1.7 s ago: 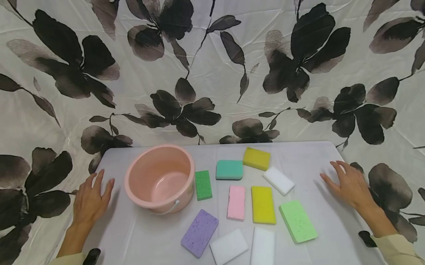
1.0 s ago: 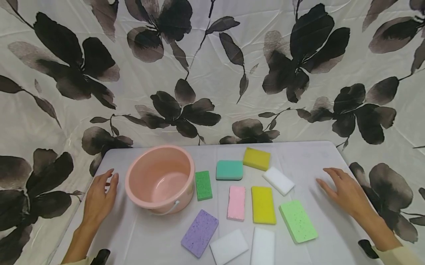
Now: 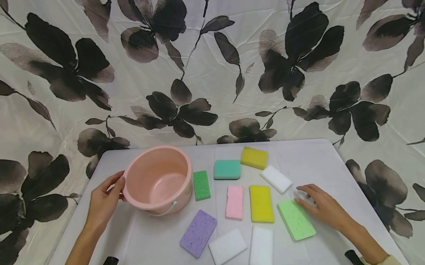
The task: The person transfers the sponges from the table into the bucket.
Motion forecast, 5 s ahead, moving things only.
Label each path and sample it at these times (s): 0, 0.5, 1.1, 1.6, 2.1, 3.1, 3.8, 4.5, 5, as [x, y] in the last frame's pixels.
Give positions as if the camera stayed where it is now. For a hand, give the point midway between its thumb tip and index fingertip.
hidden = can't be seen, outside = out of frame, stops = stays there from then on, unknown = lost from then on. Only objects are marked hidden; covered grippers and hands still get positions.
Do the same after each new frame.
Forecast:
large light green sponge: [296, 219] [296, 220] [294, 221] [289, 211] [281, 201] [252, 177] [228, 162] [196, 161] [179, 165]
right hand: [288, 194] [284, 202] [285, 201] [283, 191] [277, 181] [251, 158] [228, 145] [198, 142] [180, 147]

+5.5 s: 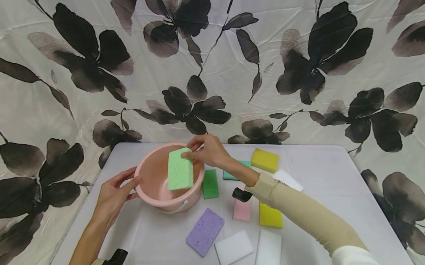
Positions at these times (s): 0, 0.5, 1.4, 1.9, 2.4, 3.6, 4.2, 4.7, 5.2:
large light green sponge: [180, 169] [172, 179] [177, 185] stops
right hand: [180, 153] [169, 165] [175, 173] [174, 173] [169, 165] [200, 154] [204, 165] [205, 174] [203, 175]

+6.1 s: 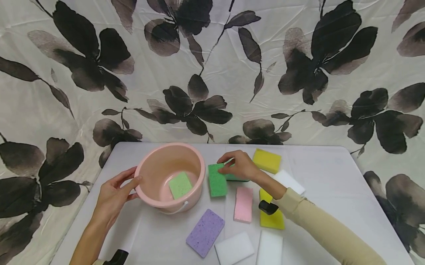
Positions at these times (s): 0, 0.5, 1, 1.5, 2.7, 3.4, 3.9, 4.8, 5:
small dark green sponge: [217, 180] [223, 173] [223, 166] [213, 160] [178, 169] [170, 182] [169, 186] [174, 187] [174, 187]
right hand: [212, 167] [218, 160] [220, 153] [211, 145] [176, 153] [164, 167] [163, 175] [166, 167] [168, 165]

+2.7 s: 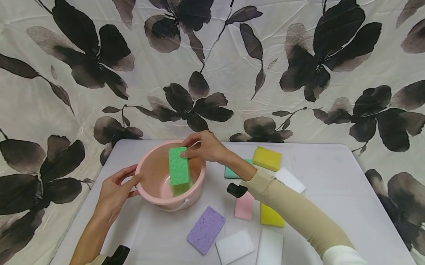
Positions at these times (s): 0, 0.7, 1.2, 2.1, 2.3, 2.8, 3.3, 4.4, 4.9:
small dark green sponge: [179, 166] [170, 180] [170, 184] [174, 184] stops
right hand: [177, 151] [164, 165] [164, 173] [167, 164] [168, 163] [173, 157] [187, 151] [214, 151] [222, 153]

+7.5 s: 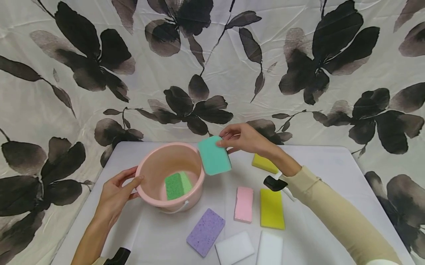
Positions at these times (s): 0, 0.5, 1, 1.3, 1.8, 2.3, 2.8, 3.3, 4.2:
teal scouring sponge: [214, 155] [196, 154] [182, 160] [175, 166] [168, 175] [168, 184] stops
right hand: [213, 142] [196, 141] [183, 147] [177, 152] [168, 161] [165, 173] [167, 173] [168, 169] [188, 156]

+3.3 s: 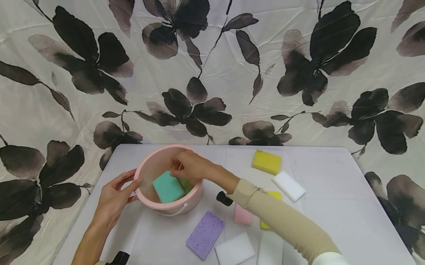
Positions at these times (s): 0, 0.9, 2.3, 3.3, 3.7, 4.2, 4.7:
right hand: [167, 171] [186, 158] [231, 148] [252, 151] [253, 153] [252, 154] [254, 148]

